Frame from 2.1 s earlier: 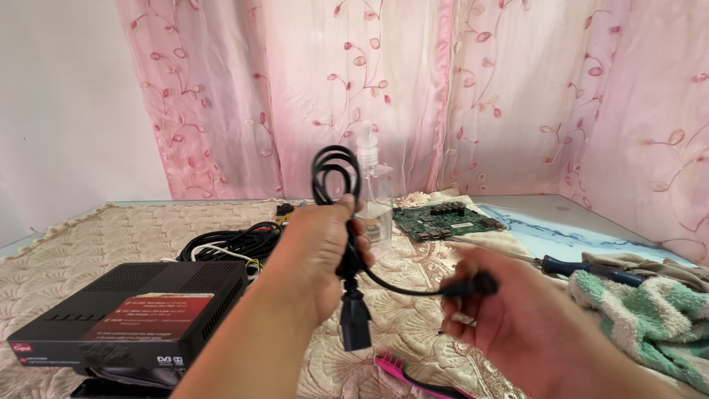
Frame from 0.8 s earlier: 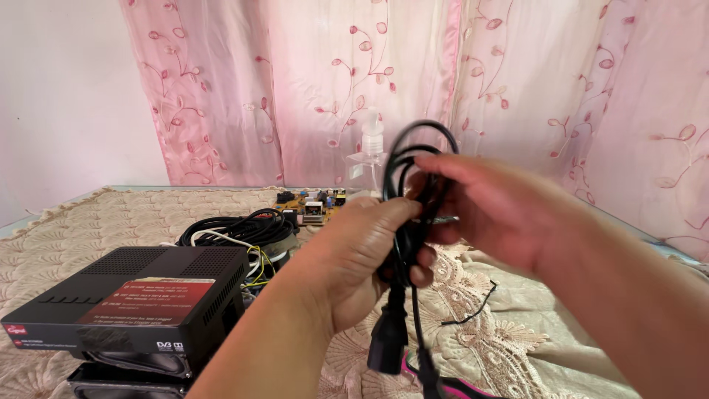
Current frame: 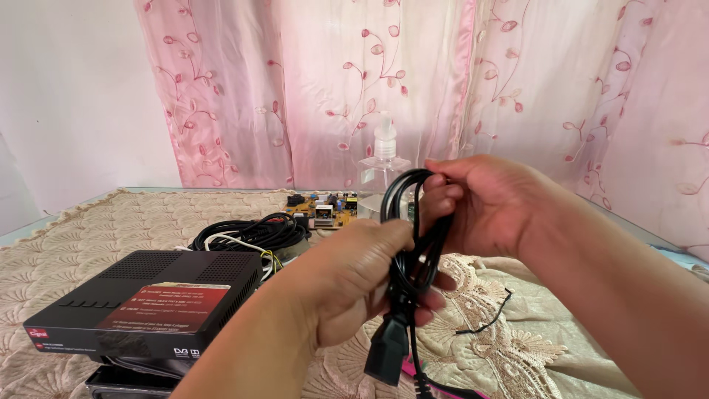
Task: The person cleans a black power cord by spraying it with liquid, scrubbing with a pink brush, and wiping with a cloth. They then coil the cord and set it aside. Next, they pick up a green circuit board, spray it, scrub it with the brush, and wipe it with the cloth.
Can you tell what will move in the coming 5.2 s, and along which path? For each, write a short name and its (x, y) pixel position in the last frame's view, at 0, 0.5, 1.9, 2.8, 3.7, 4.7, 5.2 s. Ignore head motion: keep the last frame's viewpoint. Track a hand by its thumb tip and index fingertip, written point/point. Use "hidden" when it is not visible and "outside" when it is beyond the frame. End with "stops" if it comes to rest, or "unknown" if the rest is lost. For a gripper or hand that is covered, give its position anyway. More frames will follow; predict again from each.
black power cord: (410, 255) (413, 273) (436, 271) (429, 290) (425, 292) (402, 286) (442, 279)
black twist tie: (494, 318) (494, 318) (494, 318) (494, 318) (494, 318) (484, 328) (452, 282)
left hand: (433, 211)/(443, 251) (415, 268)/(430, 287) (436, 265)/(447, 293) (468, 283)/(463, 273) (461, 265)/(447, 310) (409, 242)/(420, 292) (447, 216)/(447, 280)
right hand: (427, 161)/(445, 176) (396, 184)/(424, 190) (447, 164)/(405, 183) (448, 129)/(419, 169) (452, 193)/(466, 207) (490, 313)/(520, 335) (462, 233)/(454, 239)

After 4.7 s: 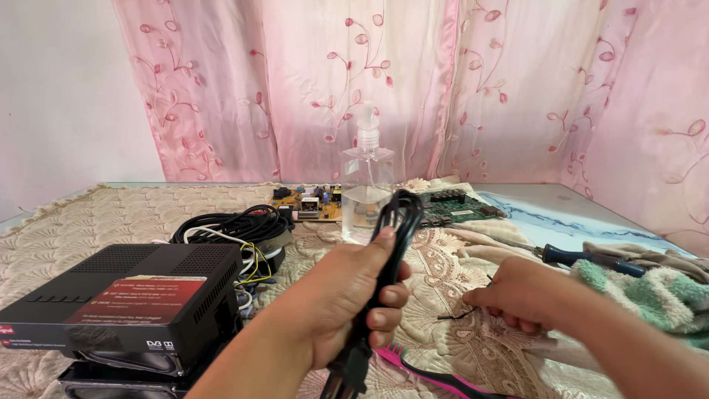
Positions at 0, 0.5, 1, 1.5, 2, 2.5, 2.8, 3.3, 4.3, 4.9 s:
black power cord: (385, 272) (422, 262) (406, 241) (416, 199) (422, 207) (420, 198) (420, 212) (412, 257) (422, 231) (413, 228)
black twist tie: (468, 313) (433, 267) (377, 191) hidden hidden hidden hidden hidden (433, 165) (436, 183)
left hand: (391, 229)/(403, 277) (426, 200)/(427, 263) (410, 185)/(421, 248) (401, 200)/(391, 240) (441, 229)/(426, 263) (410, 254)/(401, 257) (427, 243)/(418, 264) (438, 197)/(440, 233) (410, 179)/(430, 210) (398, 158)/(425, 202)
right hand: (474, 299)/(503, 318) (444, 219)/(436, 225) (439, 218)/(428, 231) (425, 226)/(441, 245) (421, 183)/(428, 212) (414, 218)/(433, 240) (429, 222)/(430, 229) (448, 205)/(438, 207) (451, 186)/(445, 175) (453, 196)/(437, 201)

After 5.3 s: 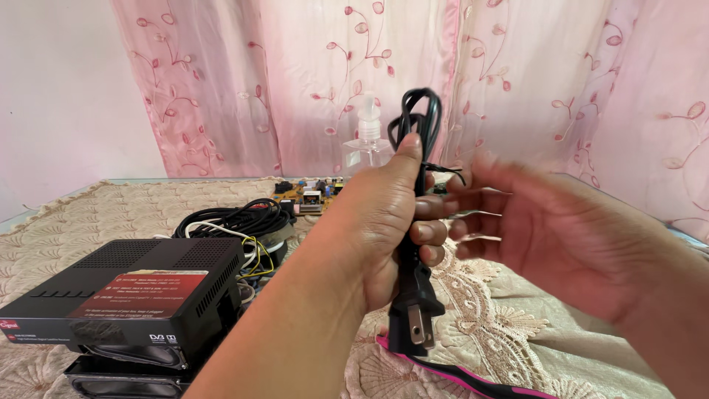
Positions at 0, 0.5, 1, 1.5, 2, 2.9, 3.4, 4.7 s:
black power cord: (414, 211) (425, 140) (401, 245) (426, 164) (411, 250) (509, 209) (454, 160) (397, 246)
left hand: (406, 137)/(431, 188) (433, 143)/(437, 199) (423, 197)/(407, 240) (442, 171)/(425, 214) (427, 222)/(421, 248) (489, 240)/(446, 220) (441, 173)/(425, 215) (419, 196)/(425, 230)
right hand: (483, 164)/(457, 188) (454, 183)/(441, 176) (457, 221)/(440, 200) (453, 195)/(441, 215) (483, 258)/(456, 250) (483, 210)/(511, 250) (448, 197)/(447, 218) (449, 215)/(450, 248)

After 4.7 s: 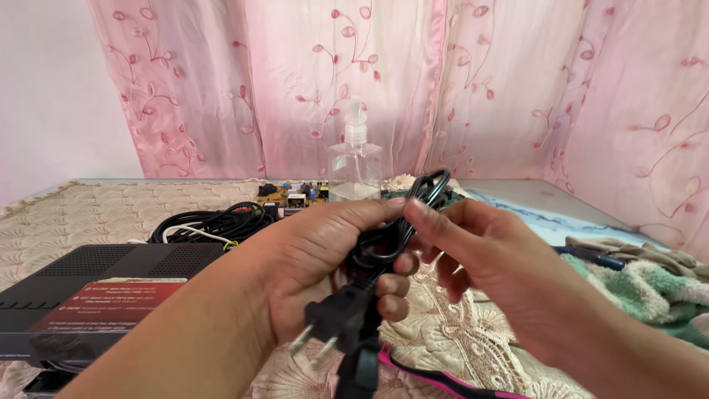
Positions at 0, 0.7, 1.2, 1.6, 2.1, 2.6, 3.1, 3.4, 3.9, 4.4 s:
black power cord: (382, 249) (411, 246) (411, 270) (329, 210) (236, 185) (223, 208) (221, 212) stops
black twist tie: hidden hidden hidden hidden (214, 177) (205, 202) (197, 205) (194, 206) stops
clear spray bottle: (356, 168) (356, 168) (356, 168) (356, 168) (356, 168) (356, 168) (356, 168) (356, 168) (356, 168) (381, 175)
left hand: (404, 198)/(410, 232) (443, 204)/(450, 233) (424, 242)/(432, 289) (291, 169)/(326, 189) (185, 152)/(188, 159) (190, 193)/(172, 215) (176, 210)/(157, 213) (214, 189)/(200, 158) (370, 224)/(363, 225) (371, 261)/(361, 265)
right hand: (433, 217)/(433, 249) (449, 170)/(420, 206) (430, 180)/(415, 199) (359, 252)/(348, 272) (307, 199)/(305, 198) (286, 207)/(287, 193) (280, 217)/(293, 215) (307, 212)/(322, 223) (364, 204)/(390, 191) (370, 207)/(396, 185)

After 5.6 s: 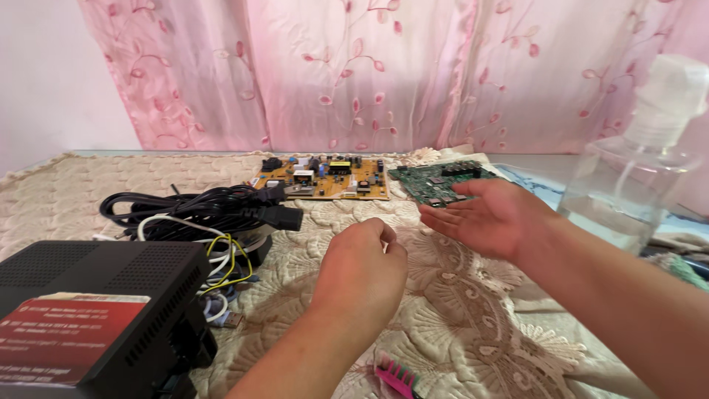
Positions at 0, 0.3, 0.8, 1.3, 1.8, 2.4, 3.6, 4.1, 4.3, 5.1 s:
clear spray bottle: (629, 177) (629, 177) (629, 177) (629, 177) (629, 177) (629, 177) (629, 177) (629, 177) (620, 207) (648, 249)
green circuit board: (443, 182) (434, 176) (432, 106) hidden hidden hidden hidden (345, 243) (339, 234) (270, 155)
left hand: (396, 245)/(388, 247) (390, 244)/(394, 253) (399, 171)/(404, 198) (381, 157)/(391, 150) (388, 177)/(394, 147) (405, 221)/(387, 164) (399, 235)/(394, 198) (331, 209)/(342, 187) (317, 204)/(326, 192) (319, 170)/(323, 162)
right hand: (457, 187)/(436, 200) (451, 175)/(434, 189) (434, 141)/(428, 156) (451, 216)/(417, 228) (522, 212)/(463, 221) (527, 237)/(487, 262) (556, 209)/(525, 210) (662, 160)/outside (594, 154)/(647, 121) (596, 201)/(608, 151)

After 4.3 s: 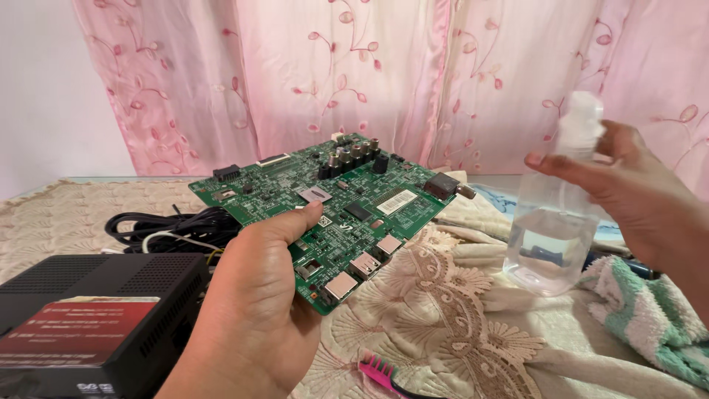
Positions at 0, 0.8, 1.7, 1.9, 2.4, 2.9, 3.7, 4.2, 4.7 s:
clear spray bottle: (558, 205) (572, 234) (574, 252) (577, 258) (587, 222) (604, 212) stops
green circuit board: (332, 203) (305, 150) (325, 126) (322, 122) (305, 170) (283, 182) (270, 179) (269, 189) (280, 189)
pink and black toothbrush: (395, 382) (395, 382) (395, 382) (395, 382) (395, 382) (395, 382) (510, 267) (495, 264) (489, 273)
left hand: (314, 202)/(320, 194) (317, 173)/(318, 169) (339, 163)/(355, 150) (338, 161)/(331, 162) (295, 184)/(301, 177) (268, 190)/(279, 177) (245, 194)/(251, 187) (242, 201)/(248, 192) (262, 205)/(261, 203)
right hand: (536, 163)/(581, 137) (539, 200)/(548, 161) (516, 200)/(493, 183) (521, 212)/(494, 190) (556, 160)/(545, 139) (597, 166)/(598, 141) (495, 239)/(490, 251) (478, 242)/(475, 253) (480, 259)/(480, 266)

